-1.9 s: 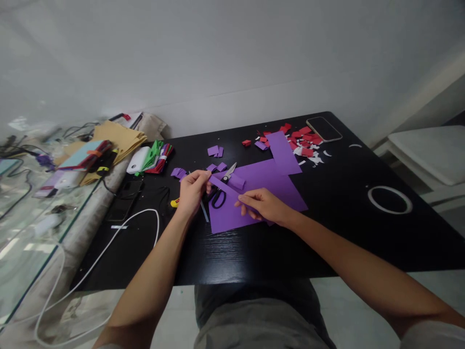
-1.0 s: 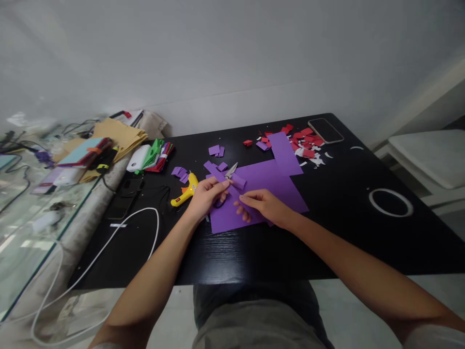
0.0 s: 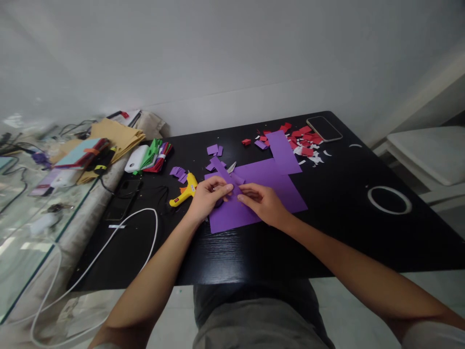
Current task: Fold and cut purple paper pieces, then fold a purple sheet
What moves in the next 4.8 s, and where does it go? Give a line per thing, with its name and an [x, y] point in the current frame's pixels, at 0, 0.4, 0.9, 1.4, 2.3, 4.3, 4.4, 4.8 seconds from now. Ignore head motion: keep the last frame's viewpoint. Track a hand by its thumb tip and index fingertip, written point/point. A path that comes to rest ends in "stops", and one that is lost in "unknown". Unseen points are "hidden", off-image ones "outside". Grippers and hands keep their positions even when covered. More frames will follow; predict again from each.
long purple paper strip: [233, 189] [235, 192] [235, 192] [238, 195] [234, 199] [246, 200] [247, 197] [242, 195]
left hand: [235, 186]/[228, 188] [236, 190]/[235, 185] [239, 190]/[231, 190] [239, 188]/[233, 195] [232, 183]/[228, 186] [252, 208]/[245, 209] unknown
right hand: [237, 198]/[236, 190] [237, 195]/[230, 193] [237, 199]/[232, 188] [235, 201]/[240, 195] [233, 211]/[239, 191] [243, 188]/[243, 183] [245, 186]/[248, 174] [244, 191]/[238, 186]

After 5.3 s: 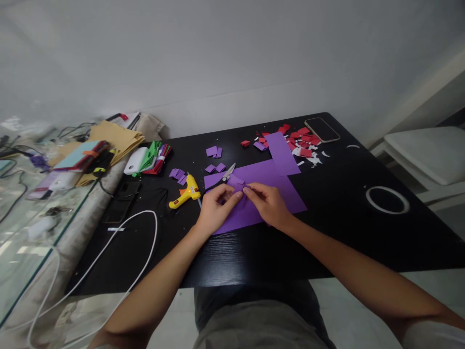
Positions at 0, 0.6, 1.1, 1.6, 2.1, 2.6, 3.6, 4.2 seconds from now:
long purple paper strip: [240, 199] [240, 204] [241, 206] [241, 205] [245, 204] [245, 204] [242, 202] [226, 189]
left hand: [242, 193]/[236, 197] [237, 193]/[239, 187] [237, 194]/[239, 188] [237, 192]/[236, 188] [237, 193]/[239, 187] [238, 192]/[237, 192] [237, 190]/[234, 194] [214, 176]/[213, 179]

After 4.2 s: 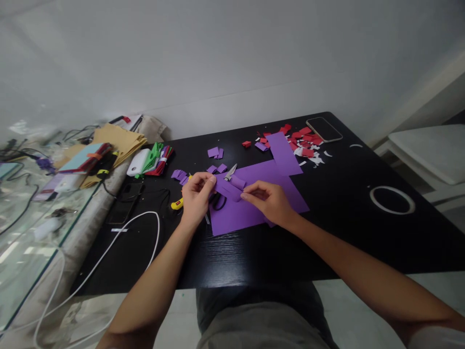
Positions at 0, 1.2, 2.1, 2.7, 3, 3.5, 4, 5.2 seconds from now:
long purple paper strip: [228, 190] [232, 191] [230, 189] [233, 186] [233, 184] [239, 181] stops
left hand: [216, 177]/[215, 180] [222, 179]/[219, 182] [217, 179]/[216, 182] [218, 185]/[217, 187] [220, 185]/[218, 187] [226, 181]/[221, 183] stops
right hand: [241, 196]/[244, 195] [240, 194]/[241, 195] [240, 193]/[246, 186] [251, 187]/[248, 187] [247, 191]/[246, 187] [252, 185]/[248, 182] [255, 179]/[250, 192] [251, 179]/[252, 184]

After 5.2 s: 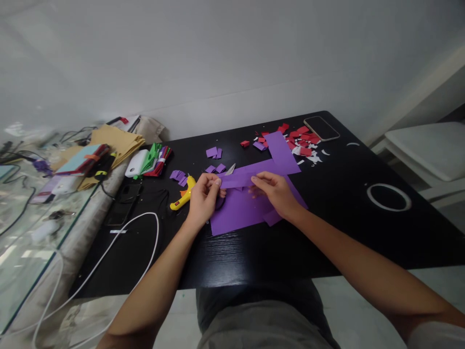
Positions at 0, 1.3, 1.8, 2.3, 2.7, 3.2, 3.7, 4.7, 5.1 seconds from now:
long purple paper strip: [237, 180] [242, 215] [243, 217] [242, 215] [240, 218] [236, 217] stops
left hand: [222, 180]/[219, 182] [239, 198]/[236, 200] [236, 201]/[236, 201] [237, 197]/[235, 198] [239, 199]/[237, 202] [238, 200]/[235, 202] [235, 197]/[233, 199] stops
right hand: [249, 178]/[251, 183] [239, 199]/[241, 201] [239, 200]/[240, 203] [239, 197]/[241, 200] [238, 200]/[243, 200] [242, 201]/[244, 202] [242, 200]/[242, 195] [242, 200]/[239, 195] [242, 201]/[238, 194]

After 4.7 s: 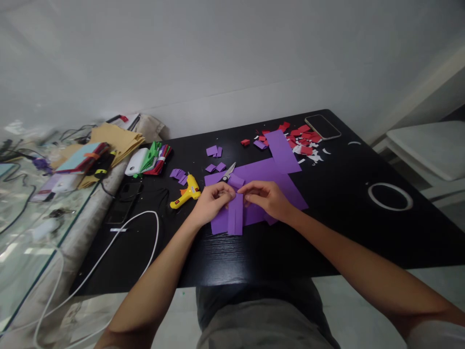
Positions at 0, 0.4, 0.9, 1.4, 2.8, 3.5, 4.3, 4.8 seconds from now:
long purple paper strip: [235, 213] [235, 214] [235, 214] [234, 214] [242, 196] stops
right hand: [242, 199]/[239, 194] [242, 200]/[238, 193] [241, 200]/[238, 193] [242, 201]/[238, 193] [242, 193]/[245, 192] stops

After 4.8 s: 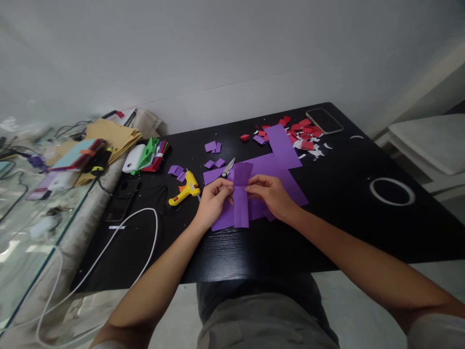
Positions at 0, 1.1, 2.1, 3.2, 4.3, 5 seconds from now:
long purple paper strip: [240, 193] [243, 206] [239, 213] [234, 220] [231, 216] [237, 201]
left hand: [236, 187]/[234, 188] [240, 189]/[236, 192] [240, 196]/[238, 198] [239, 201]/[238, 202] [235, 195]/[233, 197] [238, 184]/[232, 190]
right hand: [242, 188]/[246, 186] [240, 188]/[243, 189] [240, 195]/[242, 196] [241, 199]/[242, 199] [241, 201]/[242, 201] [238, 189]/[243, 192]

